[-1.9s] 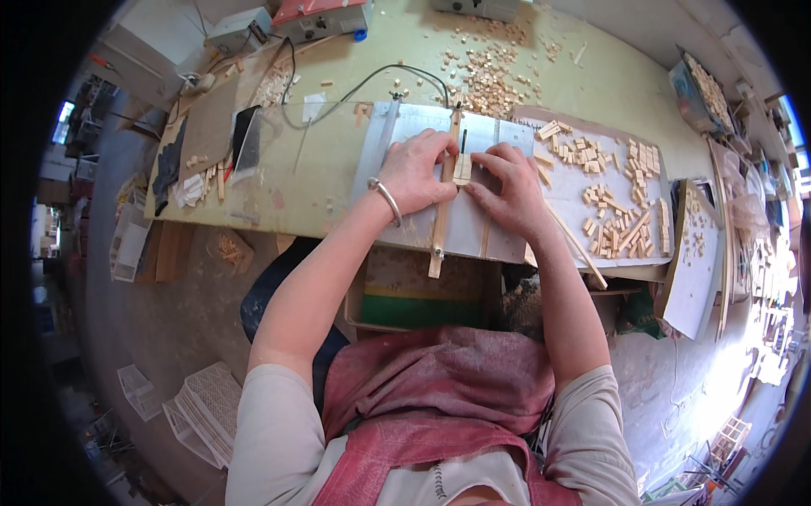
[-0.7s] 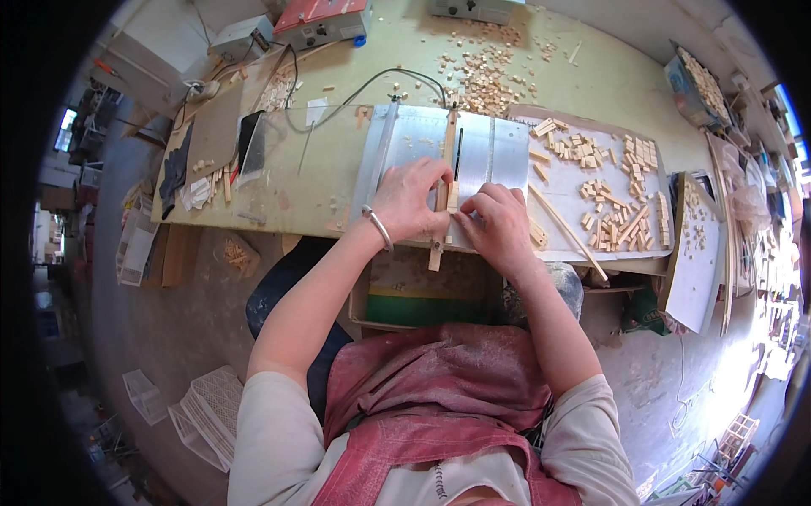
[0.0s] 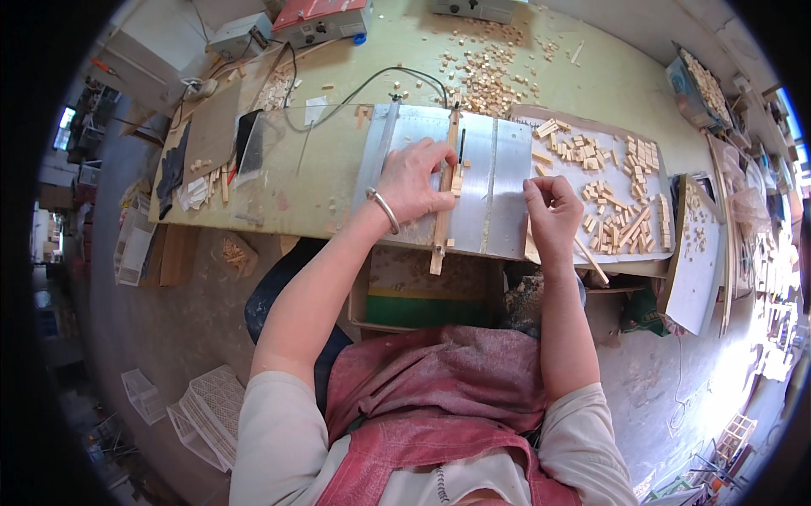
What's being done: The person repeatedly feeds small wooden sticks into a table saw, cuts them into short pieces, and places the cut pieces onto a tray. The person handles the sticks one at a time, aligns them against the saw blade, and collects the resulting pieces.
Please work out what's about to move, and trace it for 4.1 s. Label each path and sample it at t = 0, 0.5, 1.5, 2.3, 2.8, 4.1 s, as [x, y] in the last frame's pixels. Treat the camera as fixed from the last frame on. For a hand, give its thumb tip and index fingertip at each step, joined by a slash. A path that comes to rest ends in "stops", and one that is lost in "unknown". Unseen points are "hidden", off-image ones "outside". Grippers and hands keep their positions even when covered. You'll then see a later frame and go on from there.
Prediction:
second bunch of short wooden sticks: [592, 191] [592, 191] [592, 191] [590, 190] [594, 181] [457, 223]
left hand: [448, 197]/[446, 168] [449, 184]/[448, 154] [427, 289]/[443, 262] [397, 275]/[408, 252] [399, 276]/[411, 253] [448, 240]/[454, 203]
right hand: [526, 184]/[529, 188] [543, 177]/[543, 179] [602, 185]/[605, 181] [581, 174]/[601, 168] [577, 199]/[594, 183] [467, 245]/[476, 223]

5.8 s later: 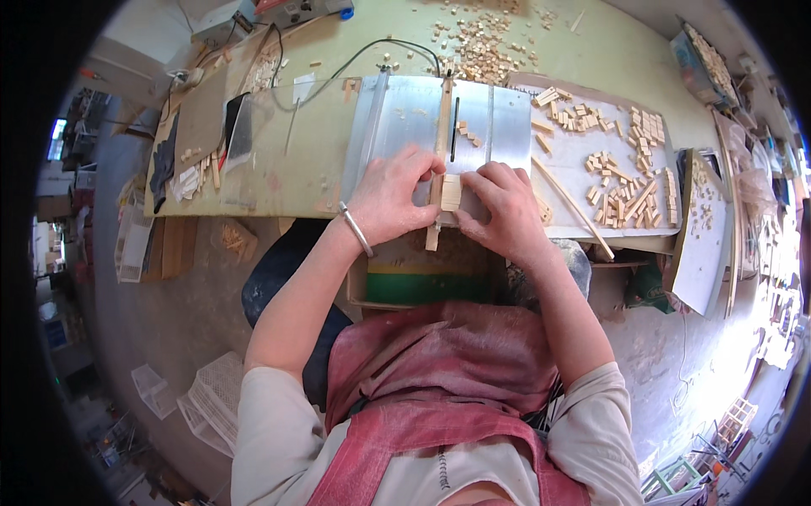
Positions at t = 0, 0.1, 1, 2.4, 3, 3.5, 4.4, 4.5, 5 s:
second bunch of short wooden sticks: [450, 192] [452, 190] [458, 143] [451, 177] [452, 158] [454, 144] hidden hidden hidden
long thin wooden stick: [573, 206] [573, 206] [573, 206] [573, 206] [573, 206] [573, 206] [565, 177] [567, 176] [527, 167]
left hand: [432, 205]/[438, 170] [433, 205]/[439, 170] [444, 162]/[442, 131] [443, 195]/[442, 162] [441, 174]/[442, 143] [445, 161]/[443, 131] [441, 240]/[444, 217] [439, 249]/[446, 225] [357, 291]/[356, 270]
right hand: [465, 213]/[465, 179] [465, 211]/[465, 177] [469, 166]/[469, 131] [459, 199]/[465, 169] [479, 173]/[492, 177] [534, 147]/[539, 156] [591, 218]/[593, 214] [597, 219]/[599, 215] [585, 188]/[584, 186]

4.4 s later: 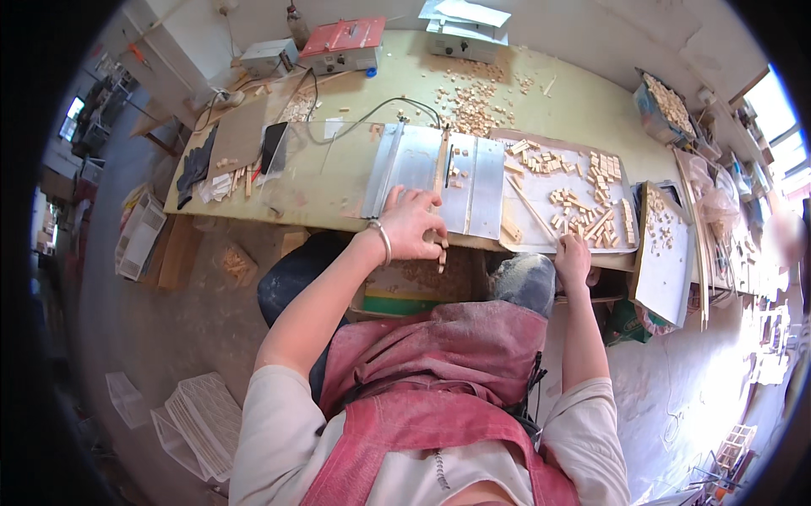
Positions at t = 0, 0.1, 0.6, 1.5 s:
long thin wooden stick: [533, 211] [535, 211] [500, 199] [549, 157]
left hand: [434, 248]/[437, 232] [433, 254]/[438, 237] [367, 282]/[368, 264] [341, 221]/[341, 212]
right hand: [557, 245]/[559, 241] [563, 245]/[564, 242] [547, 214]/[546, 213] [558, 208]/[558, 206]

